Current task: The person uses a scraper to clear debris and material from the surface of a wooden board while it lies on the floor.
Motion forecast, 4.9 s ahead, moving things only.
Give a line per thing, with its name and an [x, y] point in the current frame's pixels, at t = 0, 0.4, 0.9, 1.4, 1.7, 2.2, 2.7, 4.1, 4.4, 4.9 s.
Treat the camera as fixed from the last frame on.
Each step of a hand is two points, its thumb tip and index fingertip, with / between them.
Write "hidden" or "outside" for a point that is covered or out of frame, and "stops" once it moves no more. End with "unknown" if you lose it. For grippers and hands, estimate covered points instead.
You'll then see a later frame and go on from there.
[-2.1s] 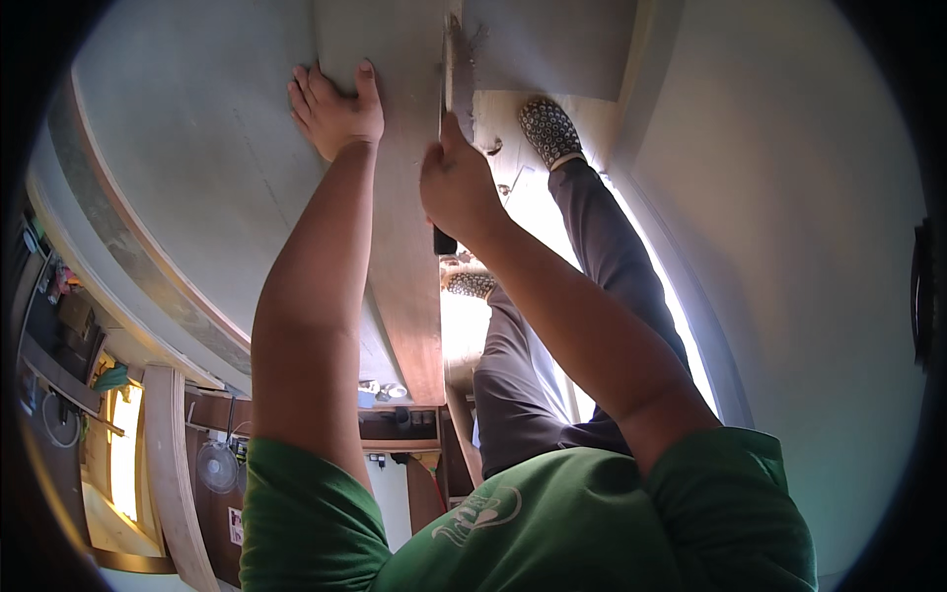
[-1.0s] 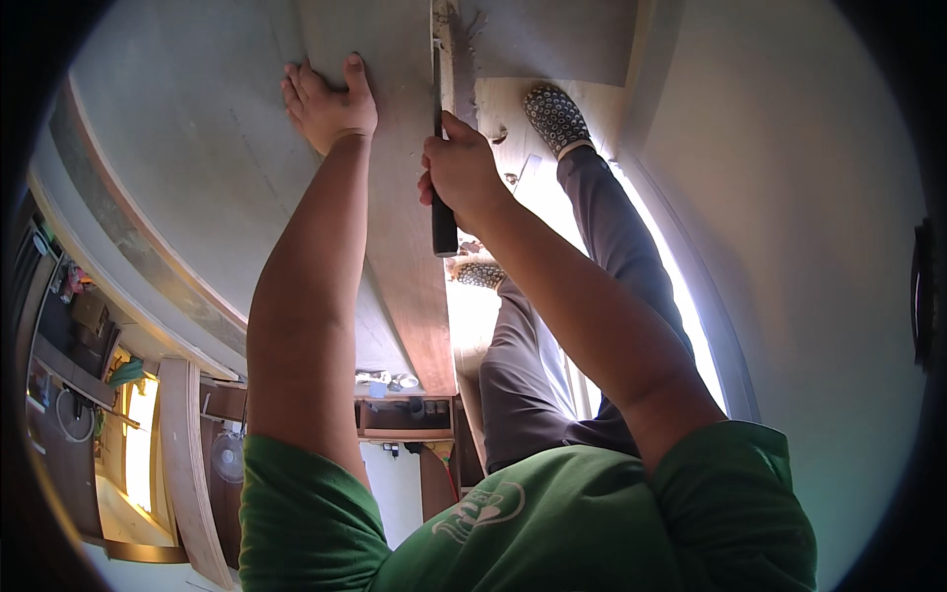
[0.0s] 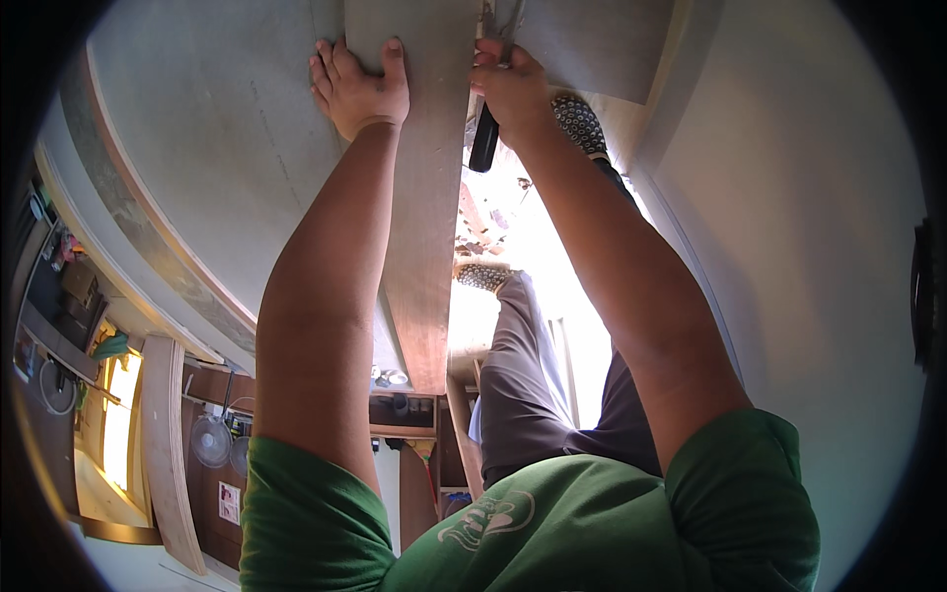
right hand: [471, 70]/[477, 48] [473, 66]/[479, 51] [463, 59]/[480, 53] [472, 63]/[480, 50] [469, 60]/[476, 49] [469, 61]/[475, 57] [481, 77]/[484, 71] stops

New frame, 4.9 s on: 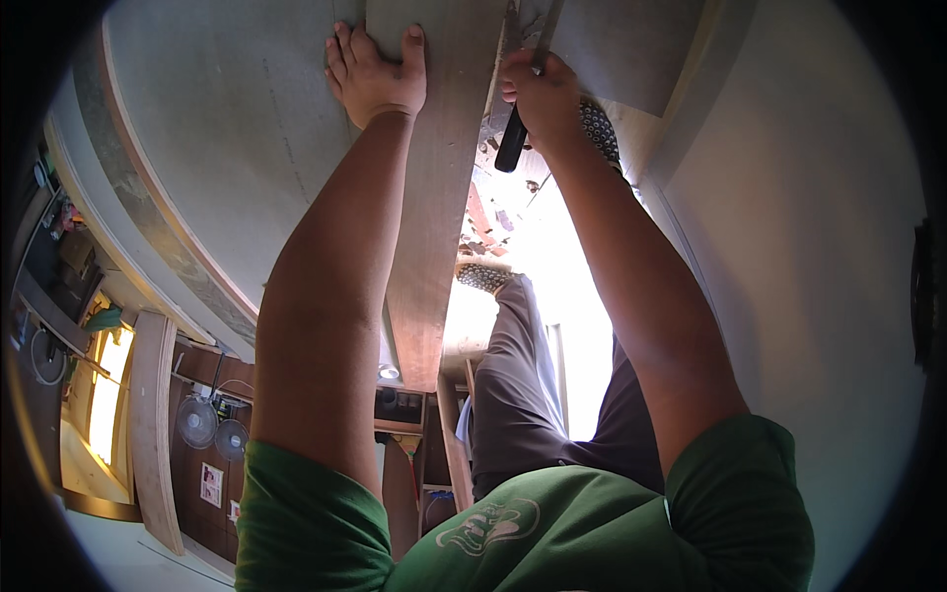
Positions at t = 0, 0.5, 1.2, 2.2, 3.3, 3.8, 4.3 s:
long metal scraper with black handle: [537, 71] [545, 80] [523, 77] [527, 72] [522, 84] [527, 107] [498, 117]
right hand: [506, 66]/[505, 63] [512, 78]/[514, 78] [492, 79]/[495, 74] [497, 70]/[499, 68] [490, 85]/[495, 83] [495, 103]/[506, 105] [474, 110]/[483, 109]

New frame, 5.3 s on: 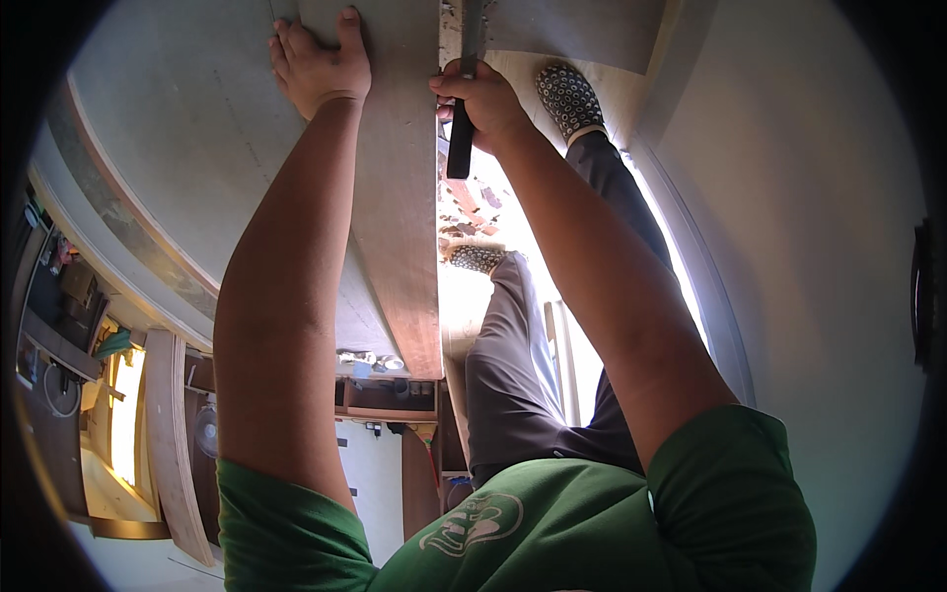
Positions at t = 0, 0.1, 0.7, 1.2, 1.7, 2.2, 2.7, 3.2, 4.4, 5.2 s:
long metal scraper with black handle: [468, 74] [468, 75] [474, 74] [474, 78] [478, 75] [529, 56] [465, 51] [449, 71] [444, 110] [448, 122]
right hand: [431, 82]/[446, 74] [432, 83]/[447, 75] [437, 78]/[447, 73] [444, 77]/[450, 77] [455, 69]/[462, 75] [499, 54]/[505, 63] [453, 55]/[449, 78] [434, 83]/[434, 107] [432, 122]/[433, 145] [434, 133]/[435, 154]

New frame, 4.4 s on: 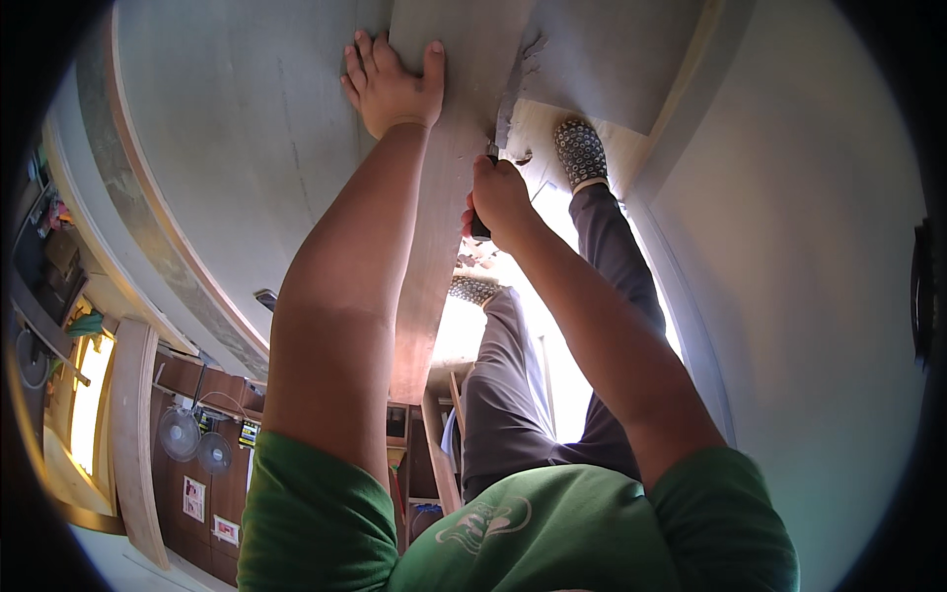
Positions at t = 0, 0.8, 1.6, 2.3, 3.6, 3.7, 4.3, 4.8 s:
long metal scraper with black handle: [491, 152] [494, 163] [595, 44] [547, 4] [541, 39] [527, 32] [524, 76] [537, 89]
right hand: [480, 161]/[476, 182] [481, 171]/[477, 190] [587, 54]/[580, 69] [528, 12]/[523, 25] [521, 40]/[515, 54] [513, 39]/[508, 53] [509, 83]/[506, 96] [521, 98]/[521, 101]

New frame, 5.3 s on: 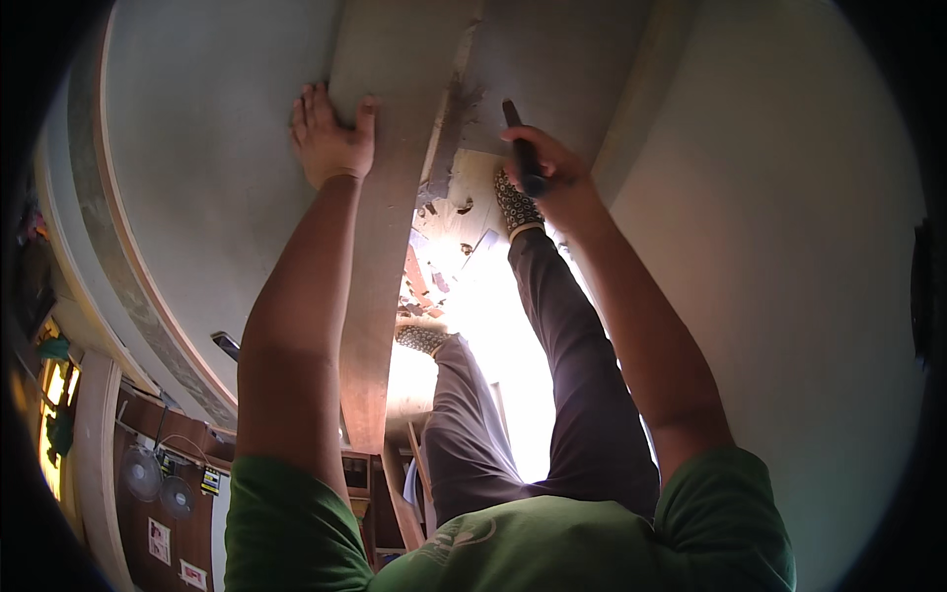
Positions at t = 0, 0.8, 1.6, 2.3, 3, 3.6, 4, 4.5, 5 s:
long metal scraper with black handle: [519, 141] [495, 65] [494, 33] [475, 19] [474, 8] [484, 9] [486, 6] outside outside
left hand: [371, 100]/[317, 84] [375, 77]/[322, 55] [387, 81]/[340, 63] [385, 83]/[337, 65] [384, 85]/[336, 67] [386, 84]/[338, 65] [382, 85]/[333, 69] [390, 88]/[338, 65] [388, 91]/[336, 68]
right hand: [504, 181]/[505, 139] [498, 4]/[503, 27] outside outside outside outside outside outside outside

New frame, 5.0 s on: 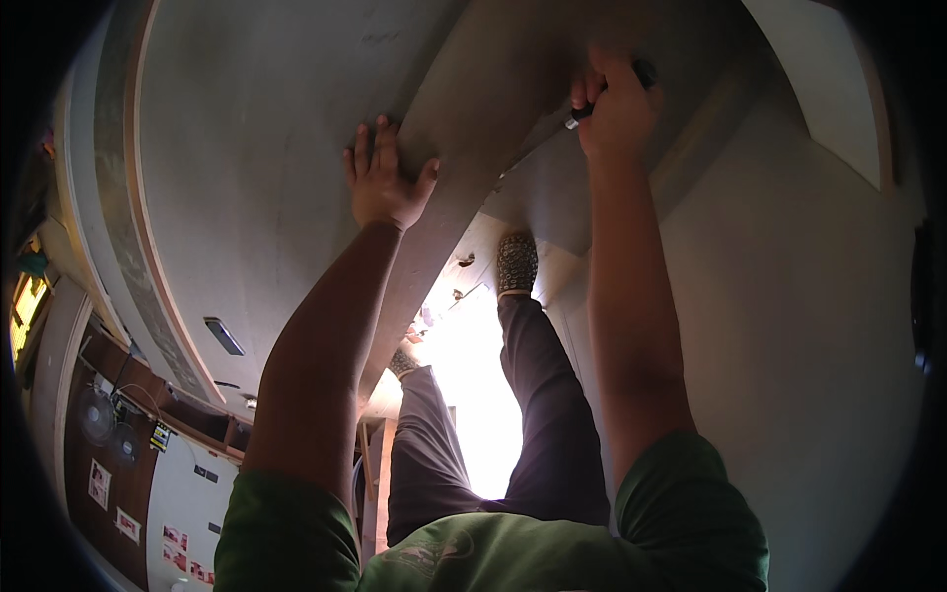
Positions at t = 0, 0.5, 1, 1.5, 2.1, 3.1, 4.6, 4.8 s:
long metal scraper with black handle: [574, 118] [606, 175] [593, 142] [604, 253] [591, 98] [590, 94] [603, 55] [610, 67]
left hand: [435, 162]/[392, 121] [429, 157]/[383, 117] [431, 156]/[389, 116] [432, 156]/[388, 118] [507, 73]/[467, 12] [501, 84]/[462, 24] stops
right hand: [595, 47]/[605, 67] [624, 113]/[623, 141] [602, 87]/[603, 106] [621, 213]/[615, 222] [624, 42]/[615, 58] [605, 41]/[615, 63] [611, 4]/[622, 18] [627, 14]/[639, 38]

